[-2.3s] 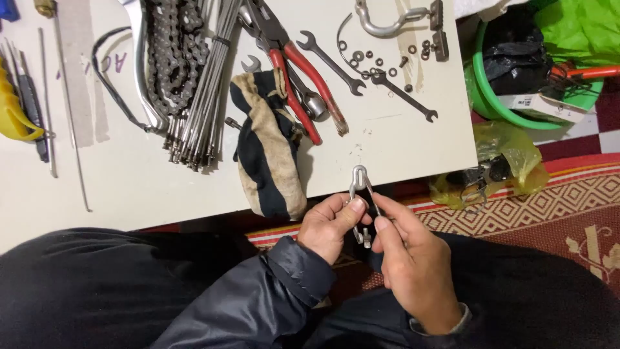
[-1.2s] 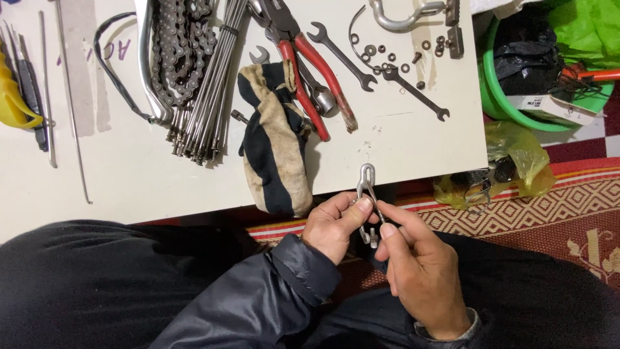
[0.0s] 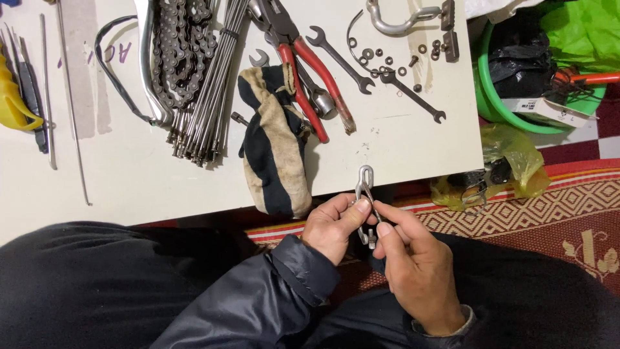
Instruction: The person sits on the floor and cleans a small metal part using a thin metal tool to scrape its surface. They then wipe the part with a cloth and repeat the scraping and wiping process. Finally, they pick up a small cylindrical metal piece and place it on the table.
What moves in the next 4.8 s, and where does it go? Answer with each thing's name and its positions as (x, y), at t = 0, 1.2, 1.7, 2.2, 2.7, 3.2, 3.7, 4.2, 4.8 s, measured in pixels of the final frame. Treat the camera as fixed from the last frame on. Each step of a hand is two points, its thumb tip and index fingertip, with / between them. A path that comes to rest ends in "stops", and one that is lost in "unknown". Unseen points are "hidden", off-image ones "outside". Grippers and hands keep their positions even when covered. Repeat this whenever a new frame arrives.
orange-handled screwdriver: (380, 219) (379, 215) (382, 209) (400, 210) (394, 219) (386, 225) (382, 222) stops
left hand: (362, 206)/(373, 204) (361, 205)/(371, 205) (361, 207)/(370, 204) (360, 206)/(369, 207) (355, 205)/(364, 202) (353, 202)/(364, 198) (353, 200)/(364, 191) stops
right hand: (384, 234)/(374, 209) (382, 231)/(375, 207) (385, 222)/(375, 197) (404, 224)/(392, 205) (400, 233)/(392, 206) (387, 241)/(384, 214) (386, 238)/(381, 213) stops

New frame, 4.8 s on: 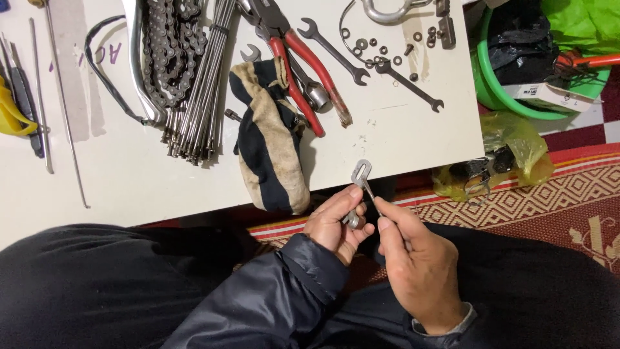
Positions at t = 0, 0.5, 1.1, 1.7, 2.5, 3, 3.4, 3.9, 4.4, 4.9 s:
orange-handled screwdriver: (380, 213) (378, 211) (379, 213) (380, 210) (372, 205) stops
right hand: (384, 229)/(376, 205) (382, 227)/(377, 202) (382, 230)/(377, 205) (384, 227)/(380, 201) (377, 221)/(372, 196) stops

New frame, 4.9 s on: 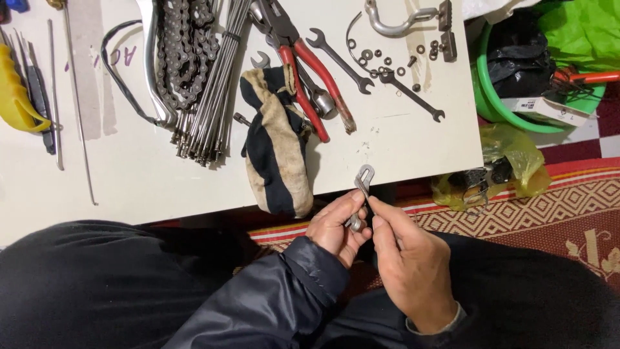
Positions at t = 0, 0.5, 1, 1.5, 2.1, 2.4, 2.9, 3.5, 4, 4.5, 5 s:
orange-handled screwdriver: (372, 211) (376, 210) (376, 208) (375, 208) (373, 209) (372, 211) (371, 211) (375, 205) (385, 208) (401, 202) (410, 192)
right hand: (379, 226)/(374, 204) (381, 224)/(378, 201) (381, 224)/(377, 198) (380, 222)/(377, 197) (378, 223)/(374, 199) (378, 226)/(372, 203) (376, 227)/(373, 203) (379, 220)/(375, 194) (388, 223)/(384, 200) (400, 219)/(404, 194) (416, 210)/(418, 195)

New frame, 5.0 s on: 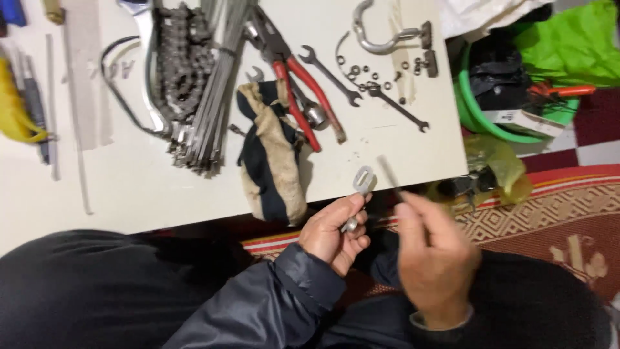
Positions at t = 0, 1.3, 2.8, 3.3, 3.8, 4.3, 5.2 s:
silver slotted brake arm: (359, 191) (261, 178) hidden (229, 209) (221, 222) (227, 220) (243, 243)
black and beige striped cloth: (270, 153) (270, 153) (258, 200) (318, 199) (303, 202) (301, 207) (304, 230)
left hand: (351, 201)/(367, 196) (258, 196)/(247, 171) (217, 242)/(205, 211) (216, 241)/(201, 222) (209, 245)/(196, 228) (213, 246)/(201, 233) (223, 279)/(223, 250)
right hand: (404, 212)/(406, 198) (319, 170)/(329, 147) (248, 223)/(245, 181) (362, 130)/(353, 112) (331, 127)/(309, 116) (326, 130)/(302, 115) (319, 173)/(286, 171)

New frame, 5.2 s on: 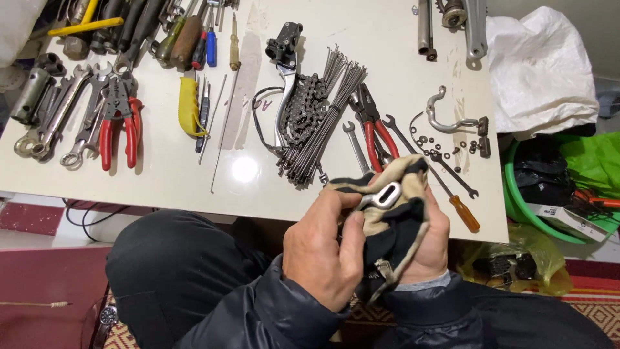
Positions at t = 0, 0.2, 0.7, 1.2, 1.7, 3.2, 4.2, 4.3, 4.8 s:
silver slotted brake arm: (370, 201) (365, 195) (363, 194) (363, 197) (364, 202) (344, 224) (394, 232) stops
orange-handled screwdriver: (453, 199) (453, 199) (453, 199) (453, 199) (453, 199) (453, 199) (439, 237) (431, 239) (432, 231)
black and beige striped cloth: (389, 221) (392, 223) (386, 226) (381, 227) (381, 236) (354, 134) (356, 149) stops
left hand: (354, 219)/(357, 204) (349, 217)/(352, 201) (349, 215)/(351, 197) (350, 221)/(355, 198) (348, 215)/(347, 198) (336, 237)/(342, 236) (391, 245)/(392, 243) stops
right hand: (413, 178)/(395, 173) (415, 183)/(409, 166) (408, 192)/(392, 171) (399, 196)/(389, 175) (400, 208)/(392, 190) (384, 113)/(400, 82) (431, 238)/(429, 222) (426, 245)/(426, 232) (431, 237)/(426, 225)

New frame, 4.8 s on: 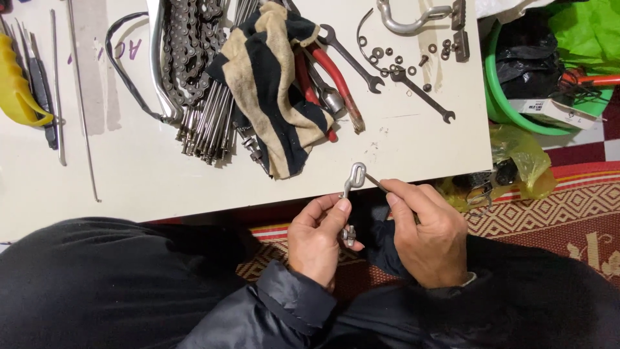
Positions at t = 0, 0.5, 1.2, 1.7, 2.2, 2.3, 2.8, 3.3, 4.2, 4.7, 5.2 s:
orange-handled screwdriver: (392, 195) (389, 196) (386, 196) (386, 196) (385, 194) (385, 193) (387, 194) (388, 194) (380, 196) stops
right hand: (393, 199)/(385, 183) (386, 192)/(373, 186) (384, 191)/(370, 185) (386, 191)/(371, 184) (386, 190)/(371, 183) (385, 189)/(370, 184) (387, 190)/(372, 183) (388, 193)/(374, 187) (379, 193)/(364, 185) stops

